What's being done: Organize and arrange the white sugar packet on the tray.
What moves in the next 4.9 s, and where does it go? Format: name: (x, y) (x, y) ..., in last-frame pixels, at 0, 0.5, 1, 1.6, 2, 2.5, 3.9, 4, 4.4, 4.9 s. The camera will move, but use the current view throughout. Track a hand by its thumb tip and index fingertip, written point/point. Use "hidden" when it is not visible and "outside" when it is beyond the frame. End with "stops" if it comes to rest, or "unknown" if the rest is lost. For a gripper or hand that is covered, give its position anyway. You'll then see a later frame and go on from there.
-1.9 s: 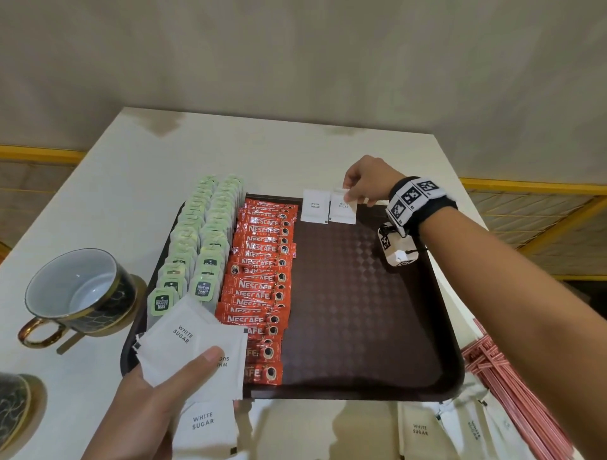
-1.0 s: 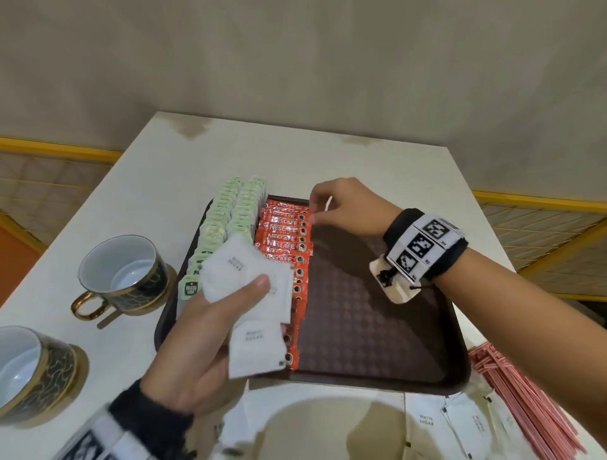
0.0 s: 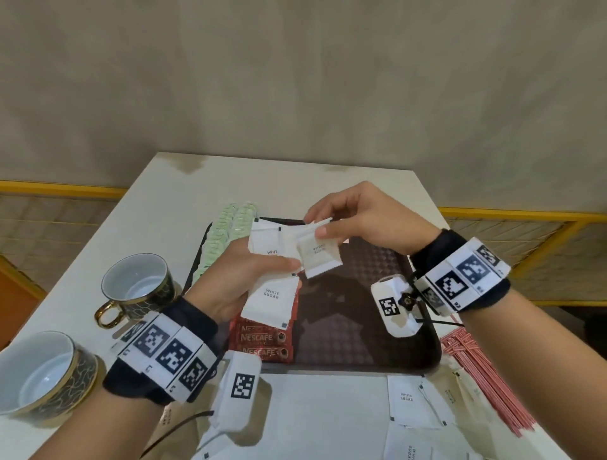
bunch of white sugar packets: (273, 270) (266, 259) (262, 255) (269, 288) (271, 267) (275, 268) (238, 290) (239, 289) (243, 293) (249, 295)
white sugar packet: (320, 253) (337, 221) (339, 211) (320, 261) (325, 237) (292, 246) (330, 228) (339, 230) stops
left hand: (298, 265)/(304, 239) (285, 250)/(290, 232) (279, 243)/(282, 228) (290, 268)/(303, 256) (284, 253)/(289, 239) (285, 251)/(283, 232) (251, 267)/(249, 250) (251, 267)/(249, 250) (257, 269)/(254, 255) (261, 273)/(260, 259)
right hand: (319, 231)/(316, 231) (345, 203)/(342, 209) (354, 207)/(354, 204) (322, 244)/(326, 240) (336, 235)/(323, 218) (295, 258)/(311, 270) (328, 229)/(335, 221) (336, 232)/(344, 225) (340, 236)/(348, 227) (349, 220)/(354, 223)

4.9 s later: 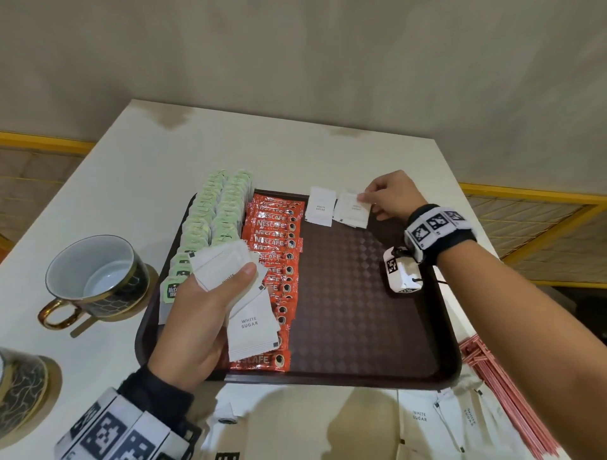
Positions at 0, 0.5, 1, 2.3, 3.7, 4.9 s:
bunch of white sugar packets: (237, 296) (233, 297) (235, 298) (255, 271) (245, 269) (237, 276)
white sugar packet: (352, 211) (358, 206) (356, 218) (342, 220) (342, 220) hidden
white sugar packet: hidden hidden hidden hidden (334, 276) (333, 218)
left hand: (253, 269)/(253, 249) (249, 269)/(247, 247) (251, 271)/(249, 252) (268, 240)/(274, 233) (274, 271)/(269, 234) (260, 273)/(256, 248)
right hand: (360, 198)/(366, 202) (365, 198)/(370, 198) (360, 206)/(365, 207) (317, 195)/(330, 195) (347, 258)/(331, 252) (332, 204)/(344, 204)

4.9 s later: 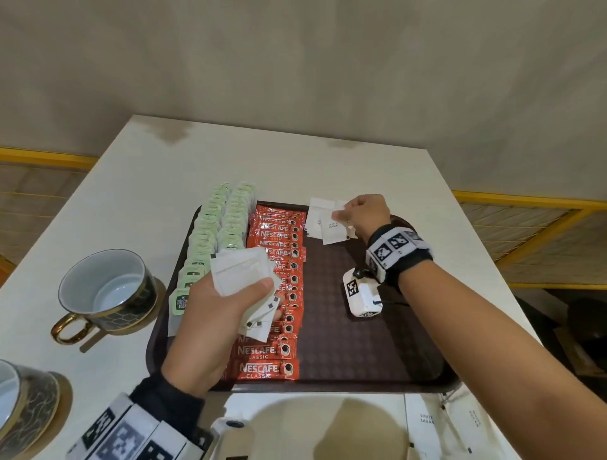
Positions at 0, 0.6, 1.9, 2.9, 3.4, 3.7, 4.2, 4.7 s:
bunch of white sugar packets: (247, 287) (262, 279) (261, 279) (247, 295) (245, 294) (254, 296) (257, 301) (258, 303)
white sugar packet: hidden hidden (307, 277) (338, 239) (347, 236) (348, 241) (347, 236) (345, 230)
left hand: (270, 283)/(265, 259) (282, 270)/(283, 254) (290, 277)/(287, 245) (259, 276)/(260, 264) (256, 274)/(258, 263) (266, 276)/(268, 267) (270, 282)/(271, 272) (271, 282)/(274, 274)
right hand: (333, 215)/(344, 214) (322, 208)/(335, 211) (310, 261)/(311, 259) (342, 233)/(344, 231) (327, 223)/(332, 220) (355, 237)/(362, 234) (352, 232)/(362, 227) (356, 226)/(361, 221)

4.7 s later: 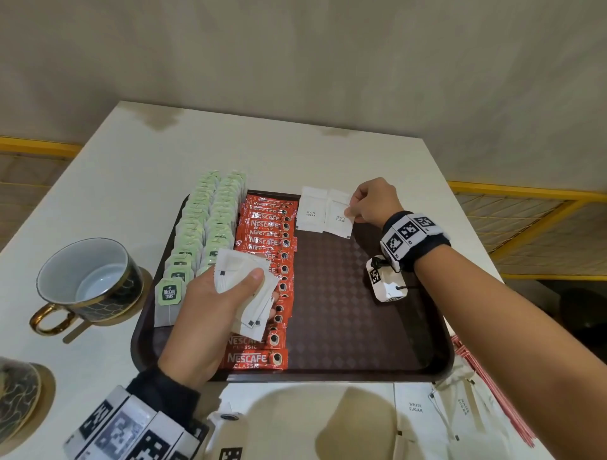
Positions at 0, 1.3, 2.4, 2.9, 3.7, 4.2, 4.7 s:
bunch of white sugar packets: (246, 291) (269, 261) (238, 287) (225, 283) (236, 287) (258, 270) (262, 259)
white sugar packet: hidden (365, 229) (332, 223) (317, 217) (339, 227) hidden hidden
white sugar packet: hidden hidden hidden hidden hidden (283, 261) (314, 258)
left hand: (259, 270)/(262, 262) (278, 268)/(277, 229) (252, 281)/(248, 254) (239, 274)/(237, 248) (248, 277)/(244, 252) (268, 255)/(278, 240) (275, 268)/(278, 234)
right hand: (349, 215)/(353, 210) (376, 223)/(375, 220) (336, 218)/(338, 216) (317, 214)/(320, 209) (342, 226)/(349, 214) (282, 260)/(289, 247) (332, 253)/(324, 250)

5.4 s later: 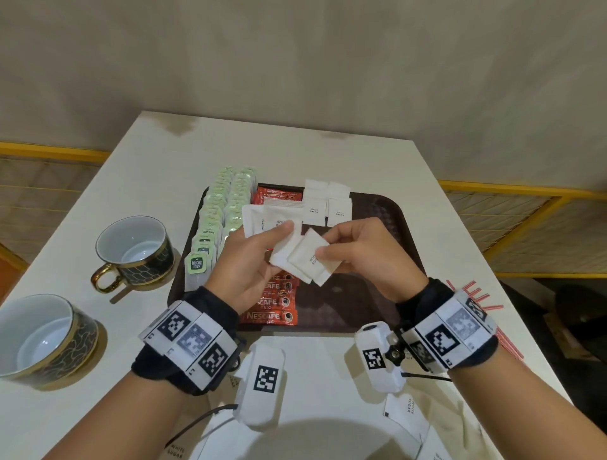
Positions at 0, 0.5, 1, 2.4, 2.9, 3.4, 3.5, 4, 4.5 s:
bunch of white sugar packets: (271, 224) (228, 226) (227, 230) (231, 234) (248, 230) hidden hidden hidden hidden
white sugar packet: (315, 256) (322, 220) (335, 215) (312, 215) (312, 217) hidden hidden hidden hidden
white sugar packet: hidden hidden hidden hidden hidden (311, 229) (328, 222) (353, 227) (340, 225)
white sugar packet: hidden hidden hidden hidden hidden (275, 224) (281, 222) (308, 220) (312, 223)
left hand: (289, 226)/(288, 211) (244, 222)/(233, 206) (242, 225)/(232, 207) (247, 230)/(235, 213) (256, 227)/(255, 214) (276, 222)/(287, 215) (277, 223)/(285, 217) (314, 212)/(313, 200) (309, 220)/(309, 206)
right hand: (318, 252)/(316, 251) (322, 220)/(326, 217) (339, 219)/(344, 217) (315, 227)/(303, 198) (298, 203)/(306, 182) (318, 226)/(317, 211) (342, 215)/(339, 207) (365, 222)/(362, 217) (351, 219)/(355, 214)

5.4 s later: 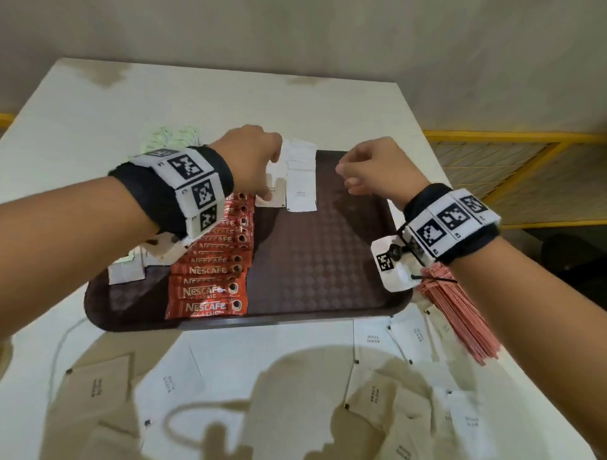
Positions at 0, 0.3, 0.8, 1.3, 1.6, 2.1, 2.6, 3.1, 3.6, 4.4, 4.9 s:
handful of white sugar packets: hidden hidden (387, 356) (397, 355) (384, 355) (370, 338) (269, 355) (276, 359) (275, 350) (247, 395) (216, 352)
white sugar packet: hidden hidden hidden hidden (345, 359) (297, 335) (224, 352) hidden hidden hidden hidden
white sugar packet: hidden hidden hidden hidden hidden hidden hidden (417, 384) (414, 377) (297, 385) hidden
left hand: (270, 200)/(272, 161) (367, 332)/(376, 300) (340, 448)/(362, 401) (357, 384)/(354, 338) (347, 387)/(334, 350) (308, 333)/(302, 323) (232, 268)/(322, 286) (283, 353)/(304, 314) (283, 342)/(300, 313) (280, 377)/(300, 365) (233, 348)/(242, 301)
right hand: (341, 169)/(342, 172) (419, 303)/(415, 303) (424, 377)/(404, 363) (398, 363)/(400, 326) (385, 350)/(406, 334) (382, 315)/(390, 311) (283, 316)/(289, 304) (422, 406)/(463, 380) (396, 397)/(426, 373) (271, 386)/(289, 371) (364, 378)/(391, 361)

